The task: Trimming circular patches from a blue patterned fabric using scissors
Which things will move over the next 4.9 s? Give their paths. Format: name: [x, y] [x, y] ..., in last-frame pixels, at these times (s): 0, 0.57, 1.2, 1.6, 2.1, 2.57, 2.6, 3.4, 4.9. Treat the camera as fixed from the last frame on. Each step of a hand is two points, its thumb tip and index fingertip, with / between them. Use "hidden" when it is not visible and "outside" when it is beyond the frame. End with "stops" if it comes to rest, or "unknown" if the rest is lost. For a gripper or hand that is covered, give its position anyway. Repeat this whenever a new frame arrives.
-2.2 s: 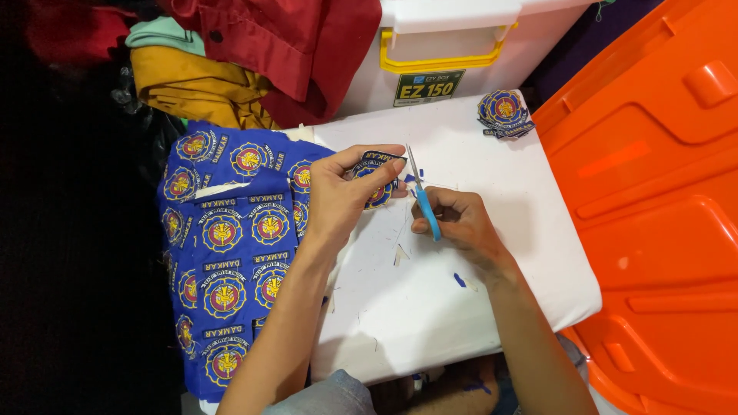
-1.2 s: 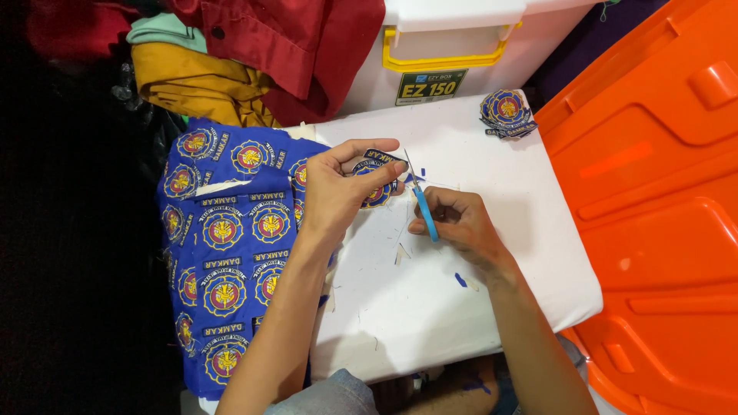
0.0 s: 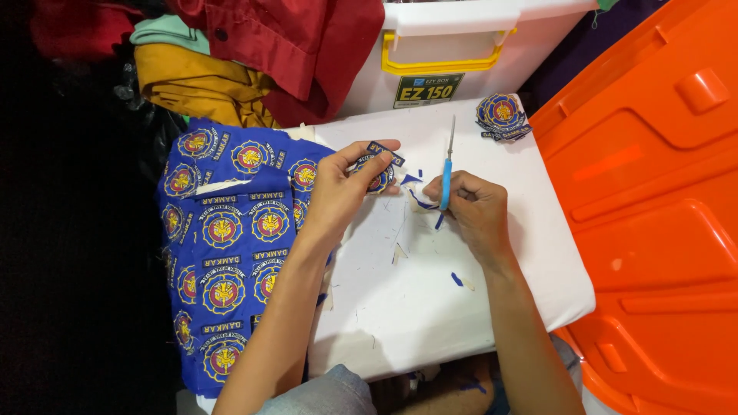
blue-handled scissors: [447, 166] [459, 170] [440, 176] [427, 184] [423, 192] stops
round blue emblem patch with DAMKAR label: [378, 168] [378, 175] [385, 140] [373, 137] [380, 140] [378, 138] [377, 138] [378, 138] [370, 145]
left hand: [391, 154]/[396, 147] [401, 170]/[395, 153] [399, 163]/[390, 155] [404, 159]/[390, 145] [407, 162]/[393, 144] [409, 159]/[392, 141] [408, 159]/[392, 142] [406, 159]/[392, 140] [401, 162]/[385, 143]
right hand: [424, 185]/[434, 202] [430, 187]/[446, 185] [417, 197]/[428, 193] [409, 212]/[423, 213] [408, 222]/[418, 224] [407, 221]/[419, 228] [406, 221]/[419, 228] [409, 224]/[423, 231] [417, 218]/[426, 227]

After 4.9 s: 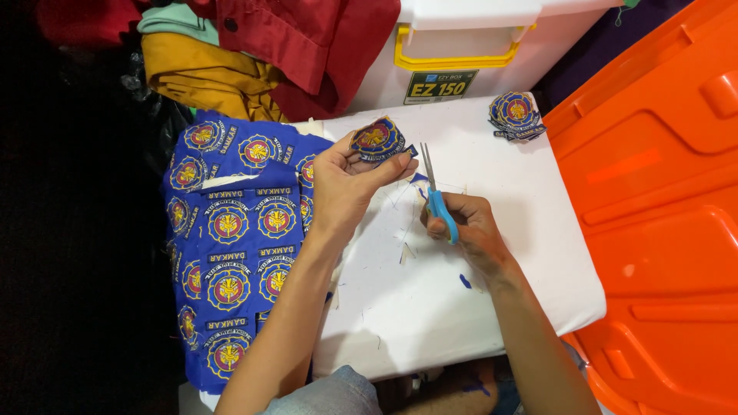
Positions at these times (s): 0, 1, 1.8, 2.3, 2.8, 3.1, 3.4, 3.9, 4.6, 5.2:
round blue emblem patch with DAMKAR label: [382, 143] [393, 177] [395, 181] stops

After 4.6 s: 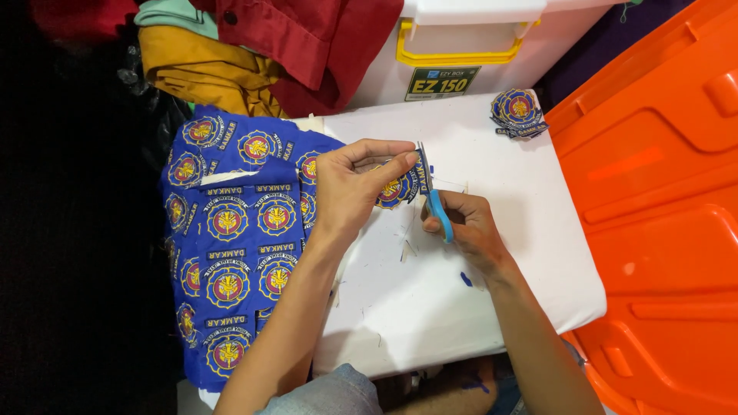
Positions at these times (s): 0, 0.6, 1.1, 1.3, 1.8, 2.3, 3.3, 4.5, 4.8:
round blue emblem patch with DAMKAR label: [398, 181] [396, 181] [395, 179] [395, 179] [389, 170] [388, 160] [382, 160] stops
left hand: [419, 159]/[410, 143] [420, 158]/[411, 141] [418, 157]/[409, 141] [417, 158]/[408, 141] [407, 150]/[398, 138] [412, 153]/[393, 123] stops

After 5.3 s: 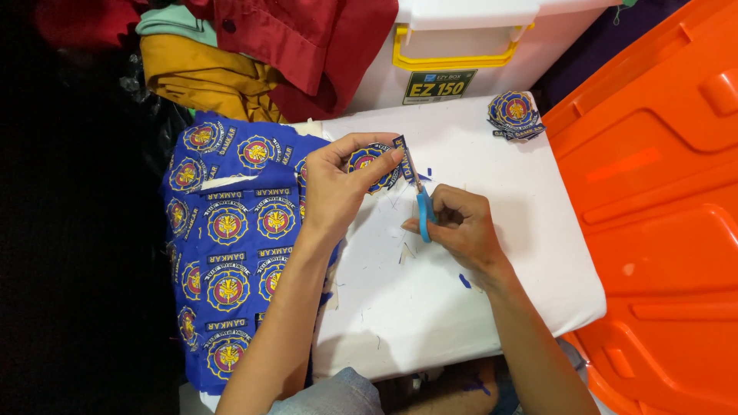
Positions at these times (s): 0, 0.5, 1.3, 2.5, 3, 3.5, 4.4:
left hand: [406, 155]/[393, 136] [404, 157]/[393, 136] [404, 157]/[394, 135] [406, 149]/[401, 140] stops

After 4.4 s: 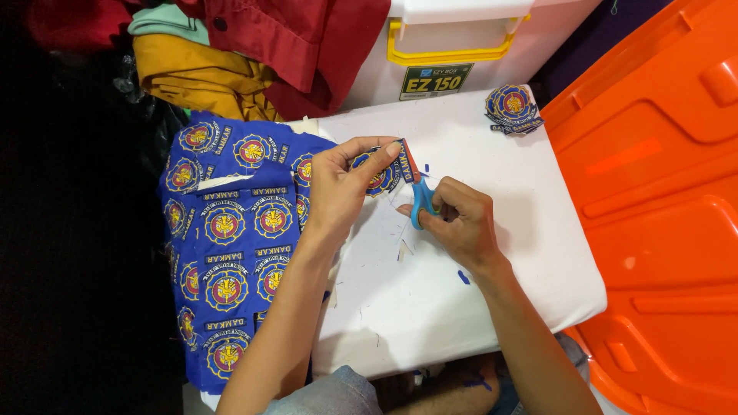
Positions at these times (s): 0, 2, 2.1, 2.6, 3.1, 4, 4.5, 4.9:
blue-handled scissors: [419, 183] hidden [485, 212] [449, 151] [452, 163] [447, 148] [456, 140] [456, 140]
round blue emblem patch with DAMKAR label: [379, 169] [376, 169] [371, 163] [371, 144] [378, 145] [409, 141] [399, 163] [415, 161]
left hand: [404, 148]/[400, 139] [399, 149]/[395, 136] [395, 148]/[389, 128] [395, 148]/[380, 138] [405, 156]/[392, 145] [425, 169]/[412, 144] [433, 180]/[414, 142] [428, 164]/[428, 159]

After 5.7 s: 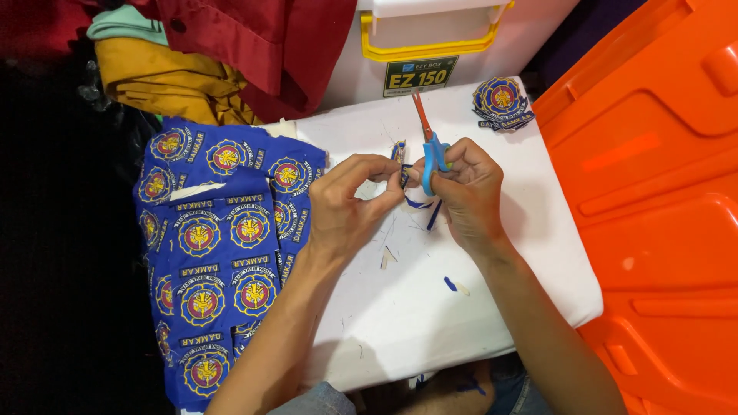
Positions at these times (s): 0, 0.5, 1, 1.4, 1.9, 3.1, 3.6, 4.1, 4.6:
blue-handled scissors: [431, 142] [431, 144] [421, 202] stops
left hand: [401, 172]/[400, 169] [392, 171]/[390, 167] [383, 164]/[381, 161] [385, 165]/[382, 162] [385, 167]/[383, 163] [382, 169]/[380, 165] stops
right hand: [409, 173]/[435, 173] [406, 174]/[428, 181] [424, 217]/[431, 255] [417, 213]/[426, 253] [417, 214]/[428, 251] [413, 217]/[428, 250] [423, 213]/[435, 251] [421, 215]/[433, 249] [416, 216]/[429, 249]

